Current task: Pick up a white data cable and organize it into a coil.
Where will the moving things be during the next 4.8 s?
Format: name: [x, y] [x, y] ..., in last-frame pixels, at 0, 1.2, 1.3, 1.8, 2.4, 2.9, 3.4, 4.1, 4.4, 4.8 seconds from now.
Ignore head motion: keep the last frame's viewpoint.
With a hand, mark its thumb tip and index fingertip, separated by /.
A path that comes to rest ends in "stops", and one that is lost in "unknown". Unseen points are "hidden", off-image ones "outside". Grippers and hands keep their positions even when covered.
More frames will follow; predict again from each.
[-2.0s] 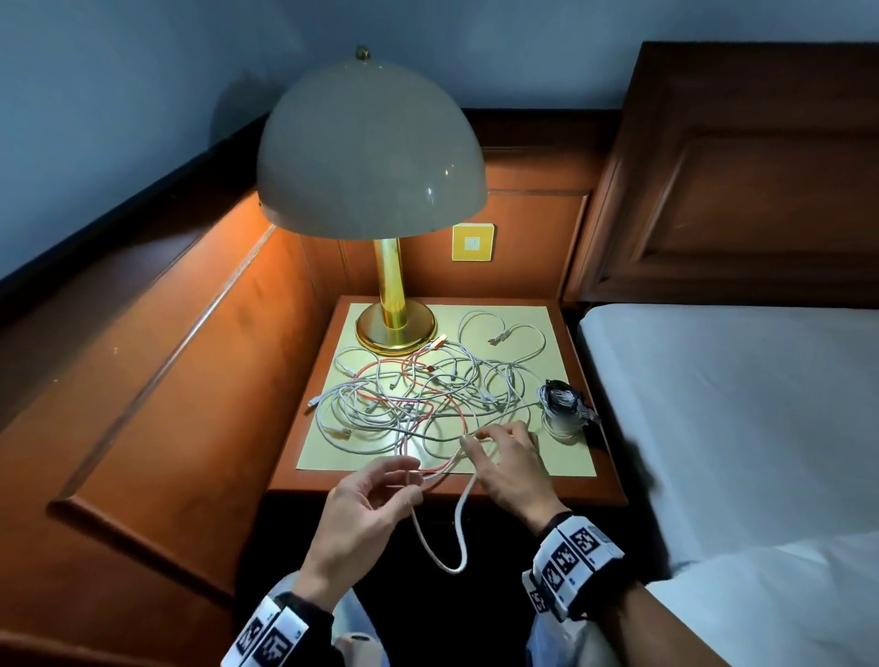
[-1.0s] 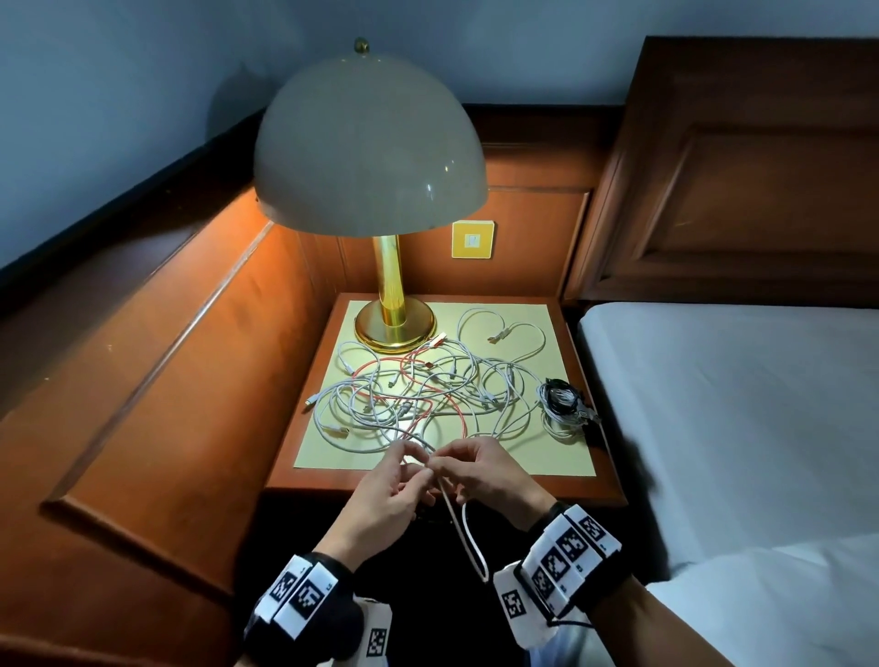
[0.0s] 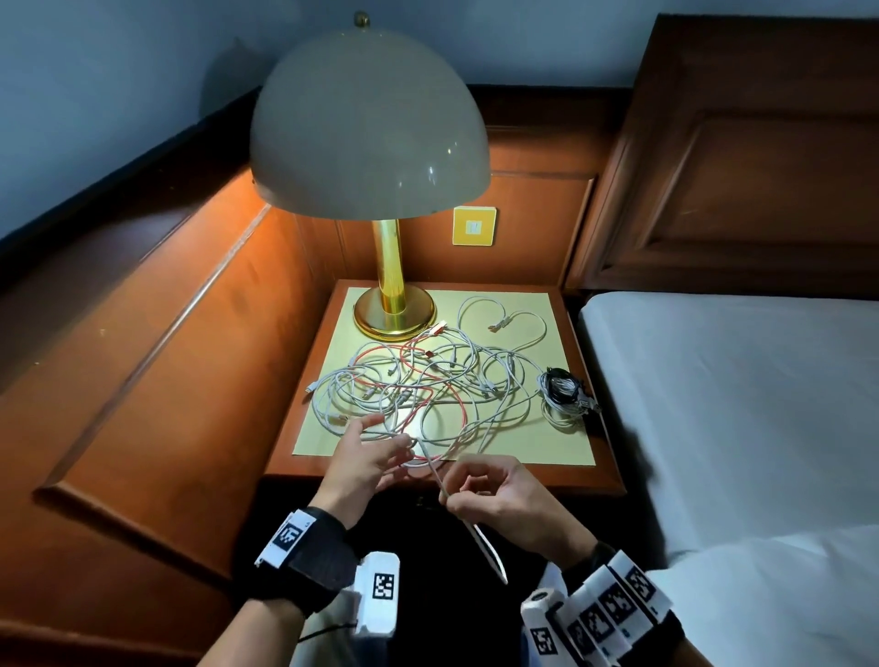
white data cable: [470, 525] [434, 513] [434, 518] [450, 571] [411, 524] [422, 548] [425, 565] [460, 593] [469, 600] [501, 523]
left hand: [410, 433]/[390, 417] [393, 446]/[399, 445] [392, 443]/[397, 442] [371, 404]/[377, 405] [381, 430]/[376, 416] [389, 437]/[379, 436] [396, 469]/[380, 459] [421, 561]/[436, 541] [439, 559]/[443, 558] [471, 431]/[480, 456]
right hand: [449, 506]/[450, 509] [399, 477]/[406, 471] [403, 475]/[407, 473] [428, 558]/[420, 554] [394, 468]/[398, 488] [412, 490]/[416, 504] [403, 492]/[402, 504] [500, 466]/[507, 463] [494, 462]/[499, 467] [485, 471]/[490, 475]

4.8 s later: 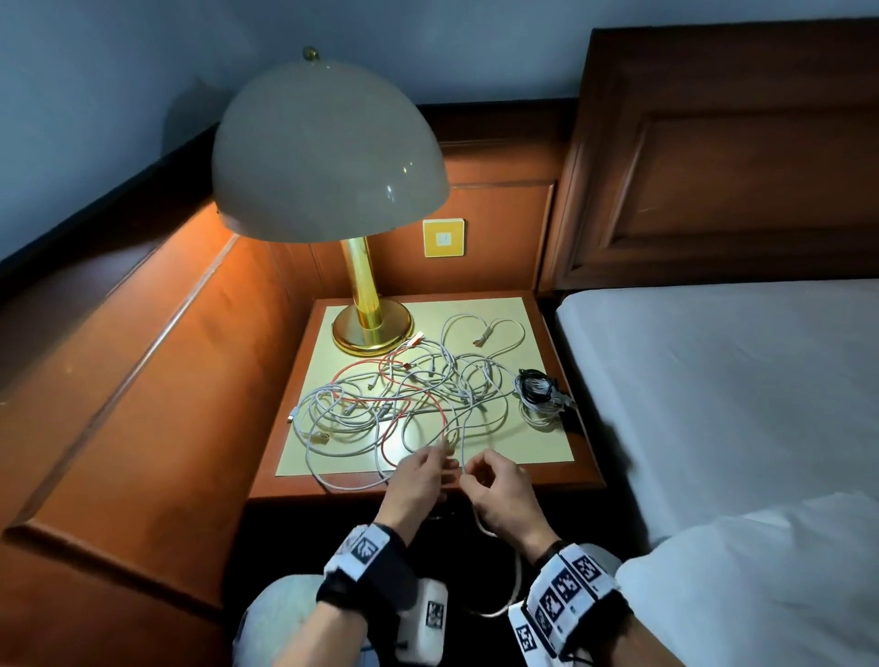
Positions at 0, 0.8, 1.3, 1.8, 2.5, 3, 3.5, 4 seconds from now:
white data cable: [481, 525] [432, 506] [475, 512] [486, 476] [475, 495] [465, 502] [465, 457] [443, 484]
left hand: [447, 437]/[458, 461] [442, 464]/[451, 467] [476, 518]/[475, 524] [479, 433]/[482, 437] [474, 502]/[474, 514] [469, 542]/[470, 531] [467, 462]/[467, 469] [444, 466]/[446, 459]
right hand: [462, 475]/[468, 479] [476, 398]/[476, 416] [472, 396]/[473, 413] [471, 403]/[471, 416] [471, 402]/[473, 415] [472, 418]/[475, 416] [479, 441]/[477, 441] [458, 461]/[462, 473]

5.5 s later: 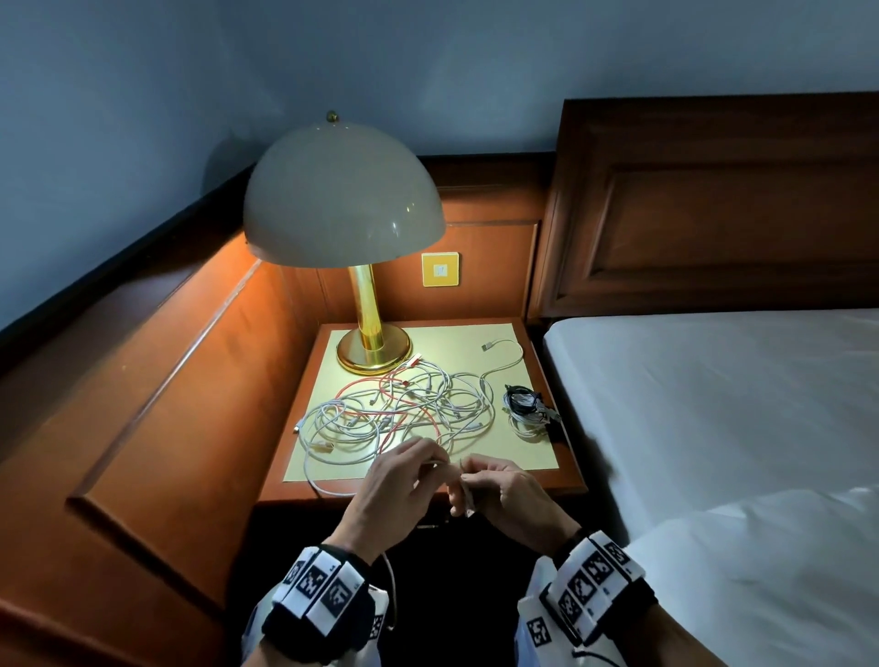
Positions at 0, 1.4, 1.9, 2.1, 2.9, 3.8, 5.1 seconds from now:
white data cable: [456, 488] [448, 428] [451, 480] [444, 484] [455, 464] [441, 481] [447, 495]
left hand: [453, 468]/[442, 469] [443, 458]/[446, 459] [439, 449]/[435, 448] [438, 442]/[434, 453] [446, 474]/[441, 477] [436, 474]/[443, 473] [439, 450]/[442, 462]
right hand: [462, 476]/[457, 486] [454, 426]/[442, 429] [448, 458]/[433, 474] [441, 464]/[421, 473] [453, 465]/[455, 487] [437, 464]/[410, 469] [443, 472]/[419, 487]

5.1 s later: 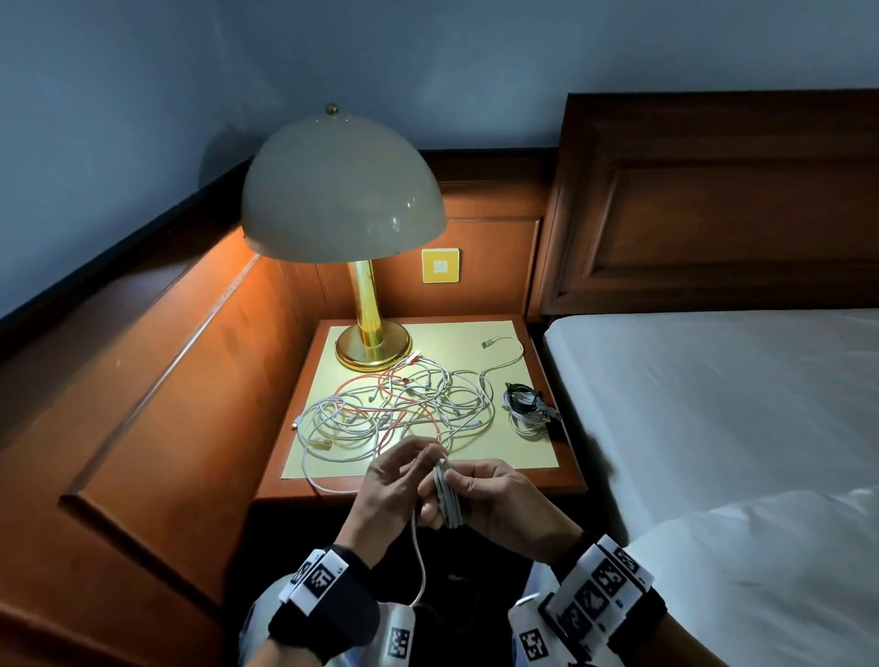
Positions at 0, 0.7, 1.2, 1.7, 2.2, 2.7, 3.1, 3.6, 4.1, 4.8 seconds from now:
white data cable: [446, 495] [476, 425] [467, 490] [469, 455] [481, 425] [466, 506] [458, 492] [473, 484] [466, 492] [461, 489]
left hand: [439, 449]/[441, 462] [459, 496]/[465, 505] [457, 454]/[443, 463] [454, 466]/[464, 472] [455, 484]/[460, 494] [437, 470]/[440, 458] [431, 462]/[449, 453] [436, 497]/[464, 450] [443, 484]/[461, 453] [440, 478]/[442, 456]
right hand: [443, 472]/[418, 487] [465, 438]/[455, 441] [459, 463]/[448, 496] [469, 435]/[442, 443] [466, 440]/[457, 446] [451, 498]/[437, 512] [455, 470]/[436, 473] [476, 464]/[469, 470] [476, 467]/[470, 474] [474, 465]/[464, 457]

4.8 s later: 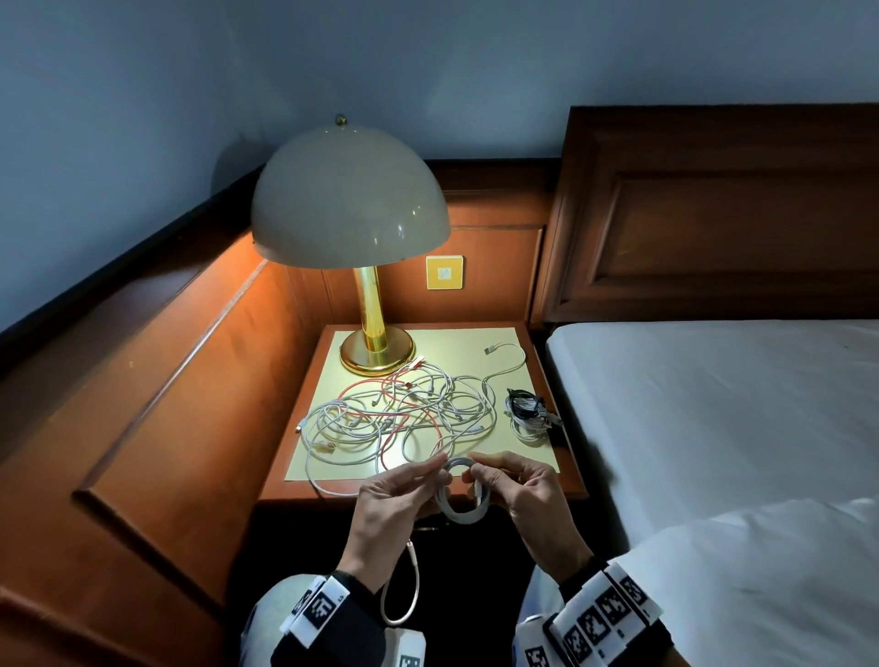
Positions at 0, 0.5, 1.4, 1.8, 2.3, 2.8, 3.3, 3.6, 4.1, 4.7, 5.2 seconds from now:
white data cable: [463, 491] [468, 481] [448, 502] [453, 504] [441, 516] [450, 501] [435, 494] [435, 496] [442, 500] [455, 492] [444, 498]
left hand: [442, 481]/[444, 458] [445, 469]/[446, 448] [430, 483]/[432, 465] [439, 486]/[437, 471] [425, 501]/[426, 488] [432, 487]/[434, 470] [417, 478]/[419, 460] [417, 479]/[420, 463] [422, 482]/[426, 466] [439, 497]/[428, 459] [424, 497]/[423, 459]
right hand: [475, 468]/[466, 460] [415, 543]/[411, 542] [449, 498]/[449, 475] [472, 460]/[479, 451] [551, 416]/[554, 408] [472, 457]/[470, 457] [466, 469]/[453, 449] [461, 477]/[457, 476] [456, 482]/[469, 485] [465, 468]/[476, 478] [518, 453]/[509, 450]

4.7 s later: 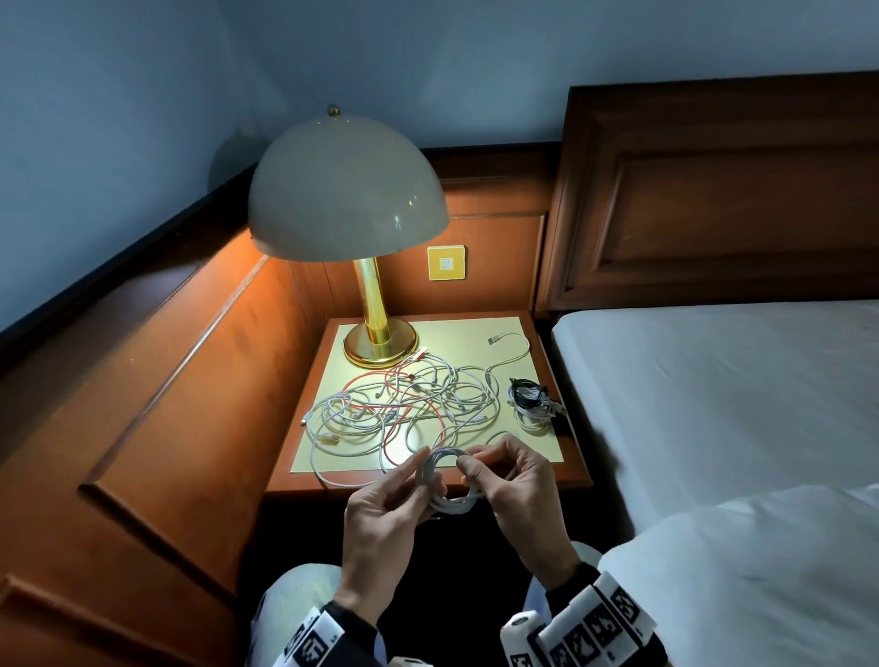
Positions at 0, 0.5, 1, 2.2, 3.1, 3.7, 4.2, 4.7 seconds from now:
white data cable: [452, 481] [442, 487] [447, 501] [457, 536] [465, 551] [459, 525] [457, 525] [462, 535]
left hand: [435, 487]/[425, 450] [420, 487]/[420, 450] [428, 493]/[435, 463] [448, 520]/[454, 497] [454, 535]/[465, 514] [440, 508]/[456, 488] [449, 510]/[456, 493] [454, 514]/[447, 499]
right hand: [462, 458]/[473, 467] [517, 443]/[508, 439] [465, 465]/[451, 472] [467, 465]/[466, 464] [467, 463]/[460, 468] [468, 462]/[459, 459] [482, 446]/[474, 442] [480, 453]/[484, 464]

